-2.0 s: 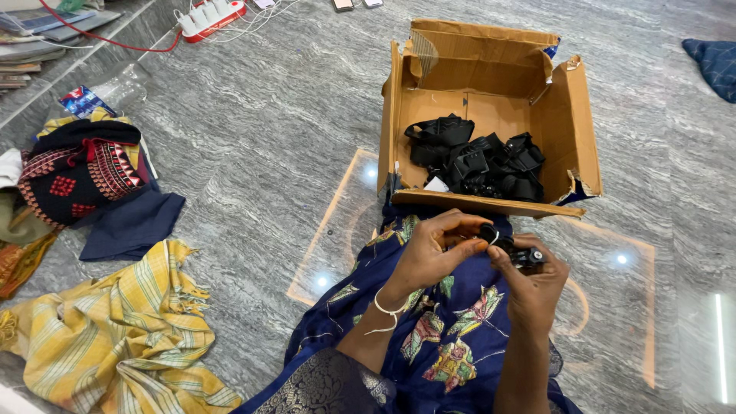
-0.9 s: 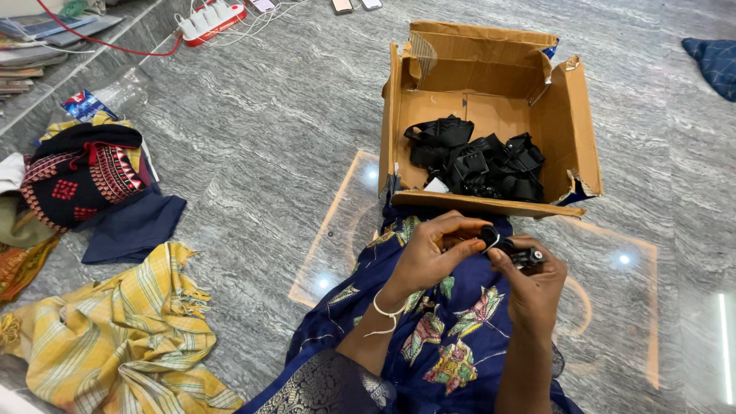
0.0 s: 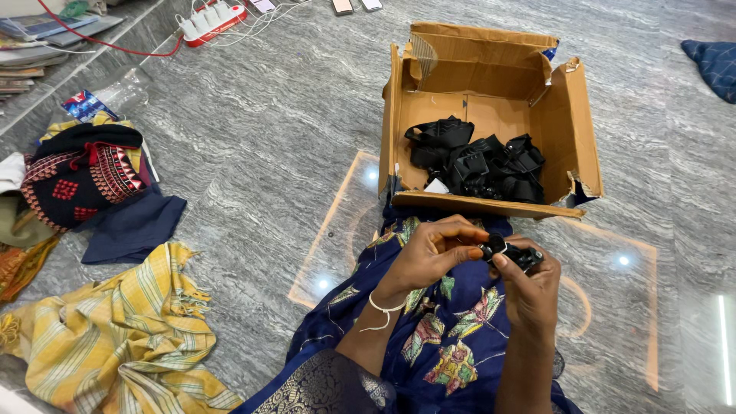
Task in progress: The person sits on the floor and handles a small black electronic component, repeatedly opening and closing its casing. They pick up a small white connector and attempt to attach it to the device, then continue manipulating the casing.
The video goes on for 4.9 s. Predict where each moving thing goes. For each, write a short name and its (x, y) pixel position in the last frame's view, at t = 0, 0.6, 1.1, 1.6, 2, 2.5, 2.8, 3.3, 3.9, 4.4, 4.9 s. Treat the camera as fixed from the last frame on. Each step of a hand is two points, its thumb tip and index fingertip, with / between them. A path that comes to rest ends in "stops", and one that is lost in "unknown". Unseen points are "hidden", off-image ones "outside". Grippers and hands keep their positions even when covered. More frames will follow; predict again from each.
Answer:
left hand: (478, 253)/(487, 237) (485, 238)/(469, 245) (480, 244)/(480, 241) (481, 239)/(482, 235) (480, 240)/(482, 238) (484, 245)/(482, 239) (481, 255)/(476, 251) (476, 244)/(483, 235) (480, 255)/(487, 241) (480, 245)/(478, 233) (482, 256)/(481, 224)

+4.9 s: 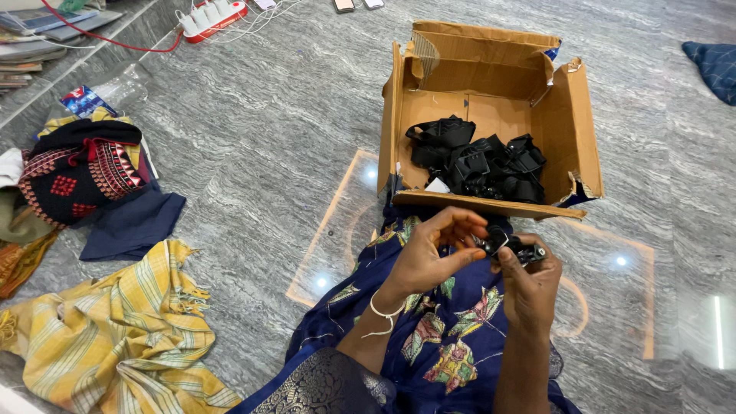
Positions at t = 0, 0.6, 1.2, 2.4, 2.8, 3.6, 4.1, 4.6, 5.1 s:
left hand: (483, 255)/(482, 223) (481, 257)/(478, 229) (478, 260)/(478, 214) (479, 258)/(482, 215) (471, 241)/(478, 214) (471, 243)/(480, 217) (472, 248)/(477, 219) (478, 257)/(482, 222) (477, 258)/(483, 225)

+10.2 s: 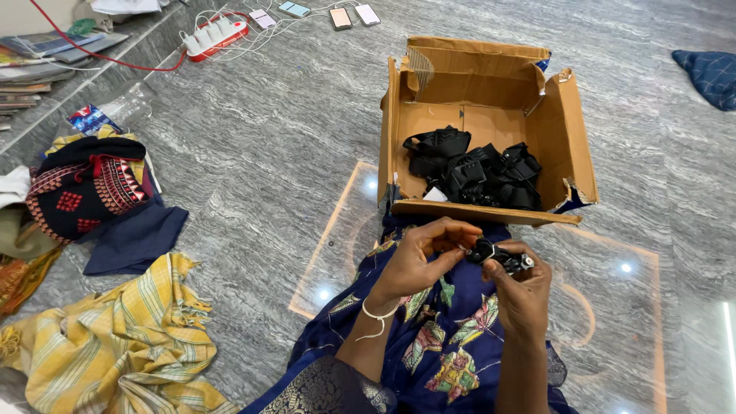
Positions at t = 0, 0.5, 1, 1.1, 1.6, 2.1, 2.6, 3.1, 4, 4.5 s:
left hand: (464, 254)/(477, 232) (476, 265)/(480, 231) (467, 254)/(480, 231) (465, 255)/(478, 233) (474, 270)/(480, 238) (473, 264)/(480, 234) (472, 263)/(475, 226) (468, 253)/(478, 233) (464, 254)/(479, 231) (477, 266)/(481, 229)

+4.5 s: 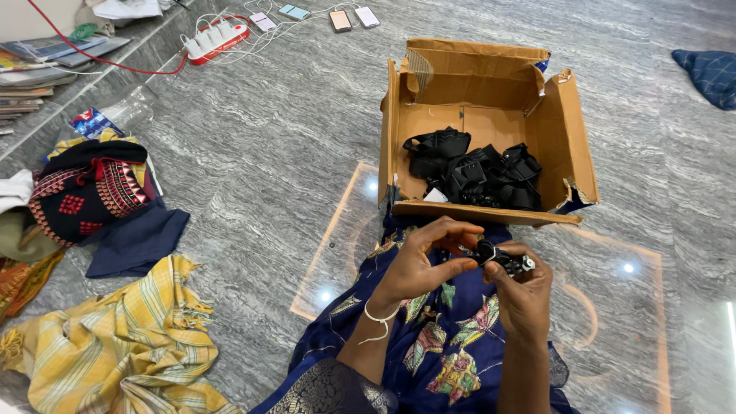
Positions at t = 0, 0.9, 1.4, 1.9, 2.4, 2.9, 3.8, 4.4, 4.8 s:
left hand: (476, 266)/(480, 230) (467, 265)/(471, 230) (475, 269)/(477, 230) (463, 254)/(470, 225) (472, 264)/(476, 230) (469, 268)/(479, 237) (460, 260)/(479, 239) (469, 267)/(481, 237) (465, 255)/(478, 232)

